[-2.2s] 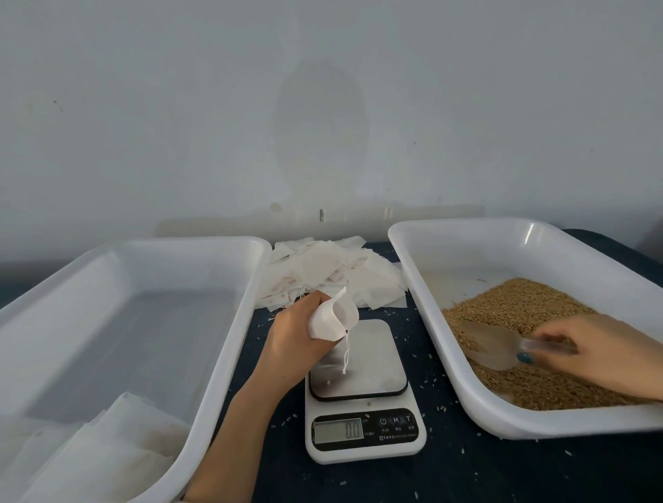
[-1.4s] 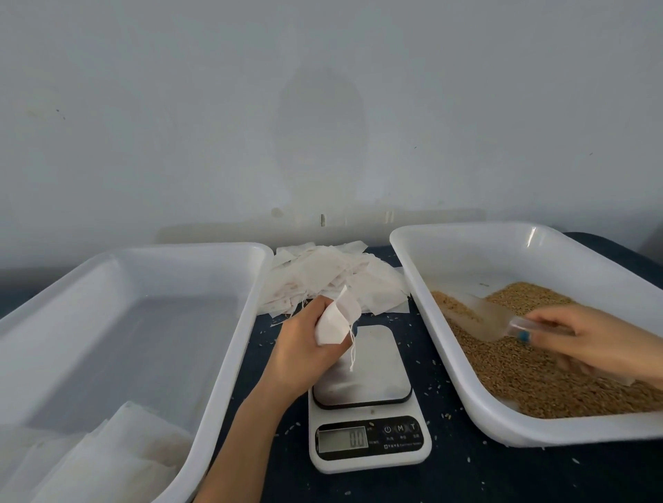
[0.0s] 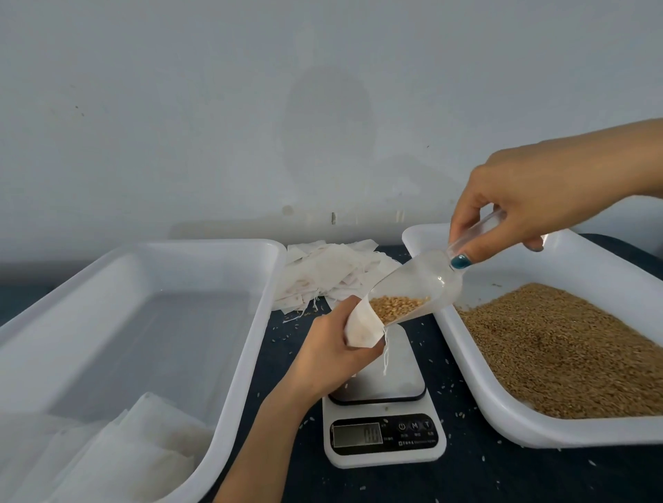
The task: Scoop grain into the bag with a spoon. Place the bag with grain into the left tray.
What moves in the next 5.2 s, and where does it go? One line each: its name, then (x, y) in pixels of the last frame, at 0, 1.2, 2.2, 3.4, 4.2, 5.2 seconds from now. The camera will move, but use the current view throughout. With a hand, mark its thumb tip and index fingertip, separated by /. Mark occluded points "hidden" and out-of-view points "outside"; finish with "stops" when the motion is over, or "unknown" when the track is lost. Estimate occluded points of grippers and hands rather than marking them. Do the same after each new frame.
clear plastic scoop: (423, 284) (520, 335) stops
small white drawstring bag: (363, 326) (342, 321) (358, 327) (351, 332) (353, 318) (230, 356)
left hand: (387, 339)/(378, 313) (342, 294)/(375, 311) (348, 294)/(342, 317) (303, 292)/(318, 289) (343, 302)/(347, 277) (195, 379)/(212, 347)
right hand: (445, 256)/(443, 259) (539, 343)/(549, 337) (368, 309)/(378, 319) (421, 298)/(385, 299) (358, 311)/(355, 301) (222, 347)/(205, 345)

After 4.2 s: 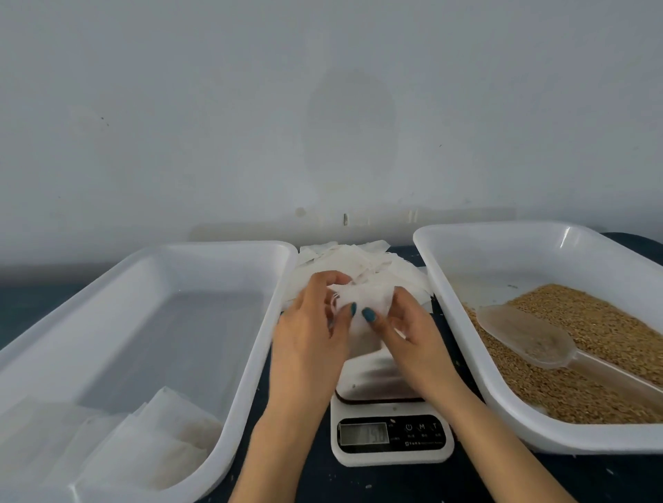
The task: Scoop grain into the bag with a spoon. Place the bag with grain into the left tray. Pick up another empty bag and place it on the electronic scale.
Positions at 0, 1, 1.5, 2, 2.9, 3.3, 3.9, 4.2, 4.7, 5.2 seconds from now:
small white drawstring bag: (359, 319) (240, 354) (226, 400) stops
small white drawstring bag: hidden hidden hidden hidden (362, 308) (358, 296) (372, 286) (374, 295) (370, 294) (372, 277)
left hand: (349, 303)/(352, 279) (205, 375)/(222, 346) (325, 304)/(328, 291) (330, 277)/(340, 287) (340, 295)/(347, 291) (352, 291)/(353, 276) (382, 301)/(372, 292) (368, 292)/(372, 296) (375, 300)/(377, 290) (368, 301)/(350, 275)
right hand: (364, 312)/(362, 302) (232, 346)/(216, 343) (412, 299)/(402, 300) (409, 301)/(400, 306) (389, 291)/(372, 305) (380, 301)/(378, 295) (372, 301)/(387, 314) (364, 304)/(382, 312) (371, 304)/(382, 301) (385, 303)/(389, 306)

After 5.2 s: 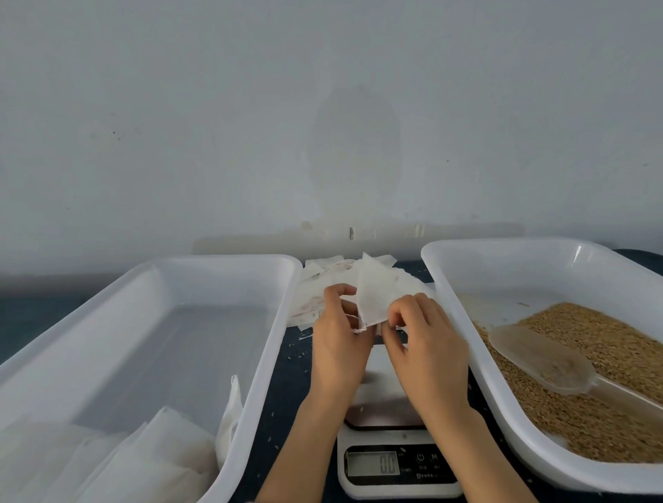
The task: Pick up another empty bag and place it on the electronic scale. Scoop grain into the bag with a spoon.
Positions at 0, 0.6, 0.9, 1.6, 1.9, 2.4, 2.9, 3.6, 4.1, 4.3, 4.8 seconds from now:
clear plastic scoop: (551, 361) (551, 361) (551, 361) (551, 361) (551, 361) (548, 362) (613, 371) (662, 365) (611, 421) (610, 396) (554, 330)
small white drawstring bag: (381, 295) (359, 296) (363, 294) (358, 323) (360, 329) (368, 324) (360, 334) (361, 341) (359, 340) (359, 340) (374, 343)
left hand: (376, 318)/(358, 291) (354, 309)/(340, 291) (368, 307)/(351, 275) (370, 333)/(358, 317) (378, 338)/(369, 322) (382, 342)/(375, 316) (379, 353)/(371, 331) (377, 355)/(368, 333) (376, 357)/(367, 334) (378, 356)/(377, 326) (392, 358)/(387, 335)
right hand: (395, 321)/(398, 325) (391, 320)/(375, 305) (377, 334)/(378, 323) (402, 331)/(378, 323) (384, 341)/(364, 316) (584, 403)/(596, 388) (639, 359)/(627, 344) outside (651, 421)/(616, 402) (620, 395)/(587, 377) (606, 323)/(564, 313)

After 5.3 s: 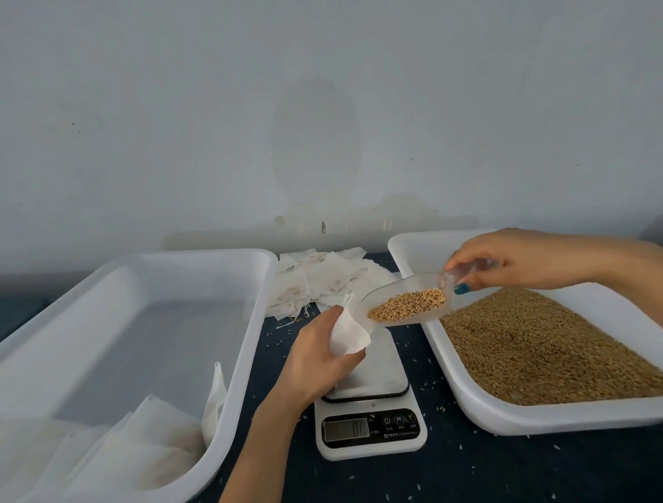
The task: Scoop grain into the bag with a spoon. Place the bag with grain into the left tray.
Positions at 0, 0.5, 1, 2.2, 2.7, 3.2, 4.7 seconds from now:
clear plastic scoop: (412, 300) (399, 293) (395, 286) (512, 326) stops
small white drawstring bag: (350, 329) (354, 330) (349, 328) (344, 314) (350, 329) (351, 333) (158, 438)
right hand: (460, 288)/(437, 282) (429, 266)/(418, 261) (432, 261)/(423, 261) (347, 289)/(344, 289) (354, 294)/(355, 292) (388, 315)/(377, 301) (176, 387)/(176, 384)

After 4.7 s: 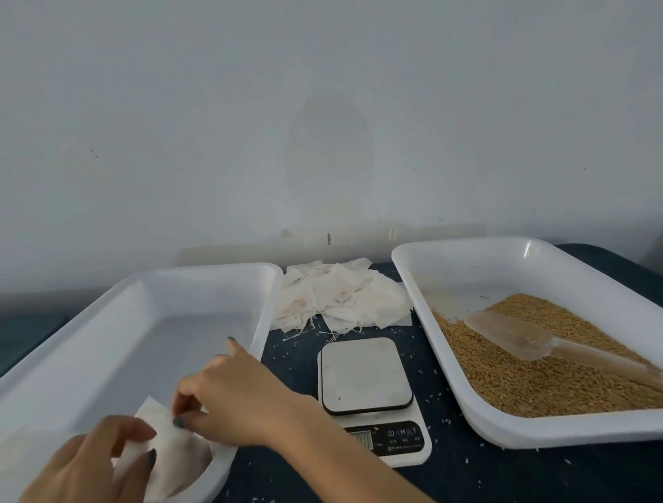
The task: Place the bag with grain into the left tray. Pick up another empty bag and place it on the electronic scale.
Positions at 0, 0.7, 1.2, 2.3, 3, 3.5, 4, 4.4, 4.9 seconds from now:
small white drawstring bag: (166, 451) (168, 436) stops
small white drawstring bag: hidden hidden hidden (338, 303) (356, 307) (355, 325) (353, 317) (340, 308) (323, 308)
left hand: (169, 470)/(172, 432) (336, 309)/(341, 288) (311, 322)/(330, 336) (327, 325)/(335, 311) (365, 333)/(353, 305) (362, 340)/(359, 306) (331, 332)/(332, 300) (336, 331)/(330, 313) (327, 316)/(328, 313)
right hand: (183, 401)/(183, 398) (356, 305)/(354, 291) (360, 313)/(373, 314) (373, 307)/(355, 312) (362, 313)/(369, 307) (358, 314)/(387, 342) (343, 338)/(350, 340) (363, 330)/(361, 330) (337, 340)/(339, 327)

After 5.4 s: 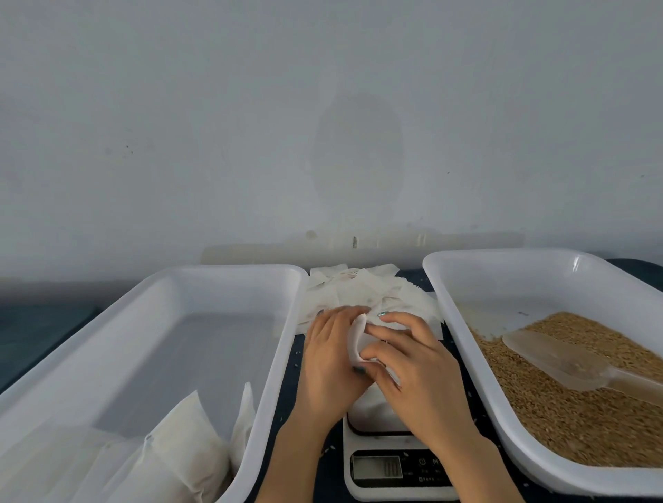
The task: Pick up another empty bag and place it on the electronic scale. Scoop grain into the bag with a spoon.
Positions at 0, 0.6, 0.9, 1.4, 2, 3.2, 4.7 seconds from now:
clear plastic scoop: (565, 362) (565, 362) (565, 362) (565, 367) (609, 399) hidden (447, 330)
small white drawstring bag: (368, 334) (354, 341) (358, 345) (359, 342) (358, 342) (380, 354) (397, 356)
left hand: (373, 354)/(365, 315) (359, 351)/(351, 344) (377, 352)/(359, 338) (377, 348)/(357, 322) (377, 346)/(356, 324) (400, 364)/(381, 345) (415, 374)/(394, 358)
right hand: (365, 362)/(368, 360) (364, 365)/(361, 349) (528, 347)/(525, 336) (613, 401)/(629, 384) (647, 355)/(606, 344) unknown

